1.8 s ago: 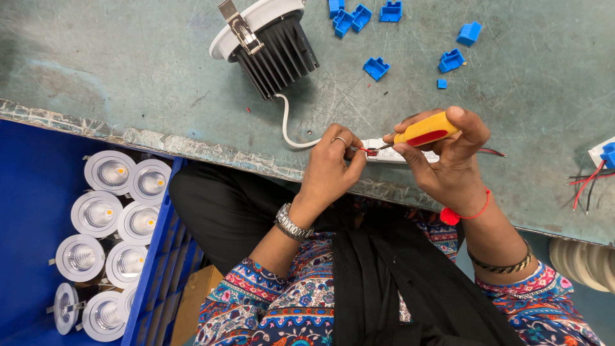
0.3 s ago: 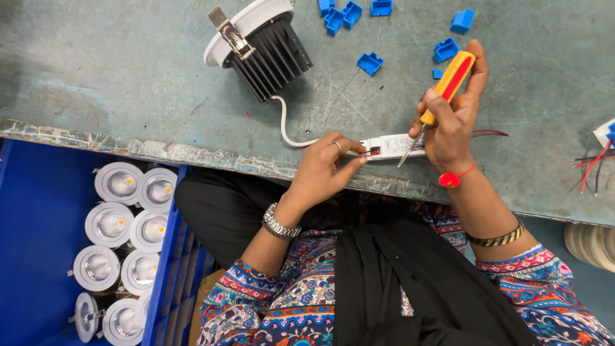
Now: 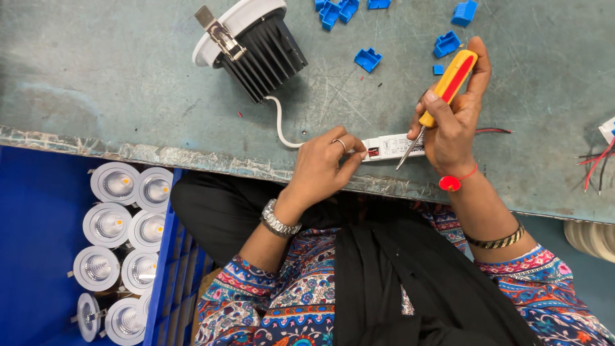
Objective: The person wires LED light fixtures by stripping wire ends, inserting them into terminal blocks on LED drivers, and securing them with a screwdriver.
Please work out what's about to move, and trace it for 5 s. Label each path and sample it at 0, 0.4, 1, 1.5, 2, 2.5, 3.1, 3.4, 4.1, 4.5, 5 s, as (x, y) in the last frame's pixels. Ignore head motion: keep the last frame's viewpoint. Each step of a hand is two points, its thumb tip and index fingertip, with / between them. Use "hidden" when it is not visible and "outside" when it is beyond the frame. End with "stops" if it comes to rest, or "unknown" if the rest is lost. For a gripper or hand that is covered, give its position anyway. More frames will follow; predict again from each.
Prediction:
yellow and red screwdriver: (442, 96) (443, 100) (457, 111) (428, 138) (428, 150) (449, 140) (523, 77) (441, 85) (491, 42) (531, 49) (531, 49)
white LED driver with blue ends: (402, 146) (401, 148) (409, 147) (408, 149) (407, 148) (432, 140) (411, 136) (409, 139) (409, 144) (409, 141) (418, 143)
blue plastic terminal cap: (368, 60) (368, 60) (368, 60) (368, 60) (368, 60) (368, 60) (368, 60) (368, 60) (368, 60) (362, 57) (374, 145)
left hand: (362, 154)/(358, 151) (361, 160)/(361, 156) (367, 154)/(362, 150) (364, 154)/(362, 151) (369, 153)/(363, 152) (369, 150)/(370, 146) (366, 148)/(363, 145) (362, 150)/(357, 149) (373, 163)/(366, 136) (369, 161)/(364, 136) (358, 158)/(357, 151)
right hand: (427, 94)/(476, 48) (427, 97)/(476, 53) (437, 112)/(519, 72) (397, 144)/(455, 120) (393, 155)/(442, 145) (401, 146)/(457, 135) (480, 88)/(544, 40) (419, 92)/(439, 50) (479, 56)/(491, 11) (365, 69)/(348, 54) (380, 160)/(381, 146)

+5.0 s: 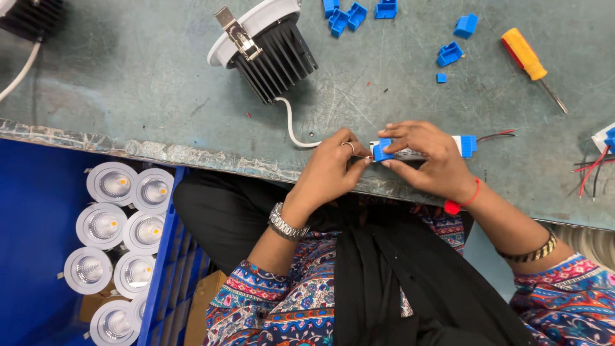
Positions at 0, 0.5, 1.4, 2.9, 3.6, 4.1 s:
white downlight with black heatsink: (263, 50) (263, 50) (263, 50) (263, 50) (263, 50) (269, 72)
white LED driver with blue ends: (425, 148) (425, 148) (426, 149) (427, 152) (423, 143) (366, 129)
blue plastic terminal cap: (382, 150) (384, 150) (385, 151) (398, 154) (392, 153) (365, 104)
left hand: (366, 162)/(365, 156) (367, 157)/(362, 155) (368, 158)/(361, 157) (391, 169)/(390, 143) (368, 148)/(384, 102) (265, 106)/(234, 87)
right hand: (387, 164)/(389, 151) (385, 166)/(393, 154) (383, 166)/(391, 150) (410, 170)/(403, 141) (441, 161)/(433, 118) (362, 162)/(355, 128)

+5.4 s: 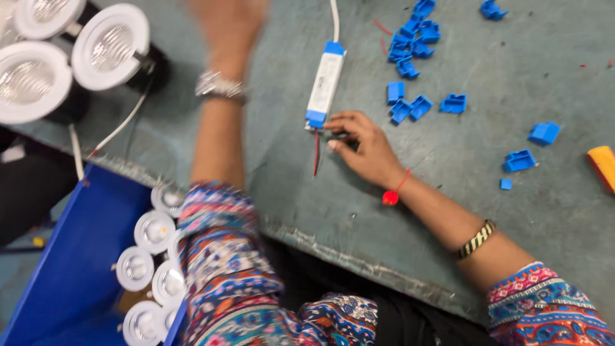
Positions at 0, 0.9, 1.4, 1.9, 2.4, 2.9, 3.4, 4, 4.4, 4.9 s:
yellow and red screwdriver: (604, 168) (604, 168) (604, 168) (604, 168) (604, 168) (604, 168) (604, 168) (604, 168) (604, 168) (522, 130)
white LED driver with blue ends: (326, 85) (349, 23) (349, 23) (349, 23) (349, 23) (349, 23) hidden hidden hidden hidden
blue plastic terminal cap: (334, 49) outside outside outside hidden hidden hidden hidden hidden hidden
white downlight with black heatsink: (117, 48) (307, 151) (315, 152) stops
white LED driver with blue end: hidden hidden hidden hidden (486, 213) (480, 215) (479, 211) (461, 205) (456, 196) (433, 197)
white LED driver with blue end: hidden hidden hidden hidden (522, 197) (558, 194) (514, 203) (446, 189) (430, 189) (421, 188)
left hand: outside (358, 174)/(367, 148) (388, 192)/(394, 175) (390, 190)/(403, 173) (394, 190)/(401, 179) (394, 193)/(403, 182) (396, 196)/(404, 184) (394, 193)/(398, 185) (394, 191)/(395, 186) (371, 217)/(366, 219)
right hand: (333, 148)/(326, 129) (360, 129)/(354, 117) (521, 112)/(526, 96) unknown

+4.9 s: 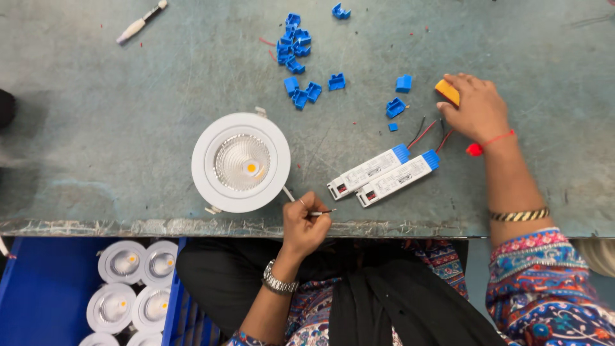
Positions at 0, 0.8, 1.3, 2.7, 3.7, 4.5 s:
yellow and red screwdriver: (450, 92) (393, 167) (422, 166) (404, 197) (374, 209) (394, 155)
white LED driver with blue end: (398, 179) (398, 179) (398, 179) (362, 200) (359, 198) (367, 199)
left hand: (325, 210)/(319, 214) (333, 205)/(328, 205) (333, 214)/(327, 211) (344, 219)/(339, 213) (343, 219)/(337, 215) (344, 218)/(344, 212)
right hand: (442, 104)/(446, 76) (395, 179)/(389, 151) (414, 176)/(427, 150) (386, 206)/(420, 172) (363, 216)/(375, 201) (389, 154)/(421, 119)

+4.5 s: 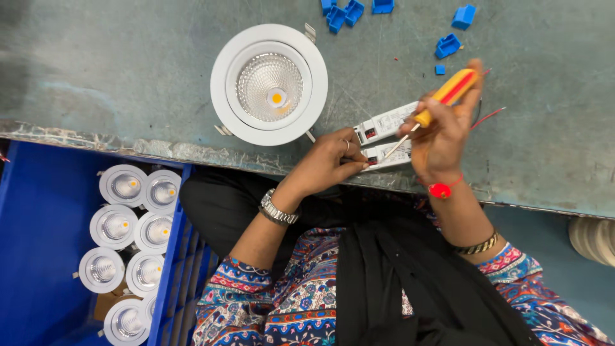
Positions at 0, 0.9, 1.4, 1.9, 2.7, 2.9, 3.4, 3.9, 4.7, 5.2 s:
yellow and red screwdriver: (439, 103) (452, 102) (452, 102) (450, 102) (451, 105) (452, 104) (454, 105) (458, 105) (455, 123) (420, 141)
left hand: (364, 168)/(364, 161) (366, 164)/(363, 158) (365, 161)/(364, 157) (364, 160)/(361, 157) (357, 168)/(353, 163) (356, 169)/(352, 163) (362, 164)/(359, 159) stops
right hand: (436, 100)/(485, 60) (440, 99)/(493, 60) (439, 98)/(492, 62) (438, 97)/(491, 65) (439, 97)/(493, 69) (439, 97)/(493, 69) (441, 99)/(496, 70) (442, 99)/(500, 71) (414, 136)/(494, 91) (387, 154)/(439, 122)

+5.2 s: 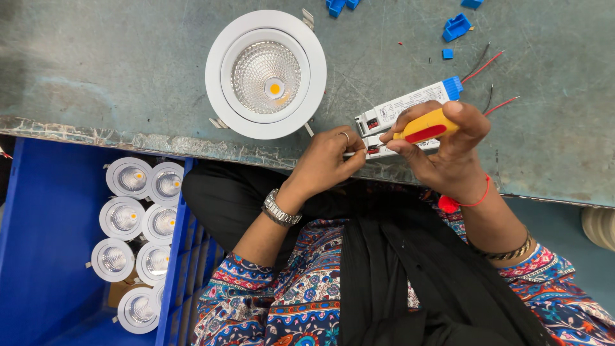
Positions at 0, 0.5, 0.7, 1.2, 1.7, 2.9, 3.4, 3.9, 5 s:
yellow and red screwdriver: (421, 129) (417, 141) (414, 146) (580, 15) (580, 30) stops
white LED driver with blue end: (413, 143) (417, 140) (417, 140) (421, 132) (430, 131) (427, 133) (428, 133) (432, 131) (427, 128)
blue plastic terminal cap: (456, 27) (456, 27) (456, 27) (456, 27) hidden (390, 137) (384, 138) stops
left hand: (363, 154)/(359, 149) (365, 154)/(361, 148) (367, 154)/(363, 149) (371, 150)/(368, 134) (389, 149)/(380, 128) (370, 147)/(368, 143) (368, 146)/(369, 141) (369, 139)/(365, 135) (385, 153)/(381, 122)
right hand: (390, 143)/(443, 108) (388, 150)/(430, 126) (385, 154)/(425, 134) (522, 46)/(553, 27) unknown

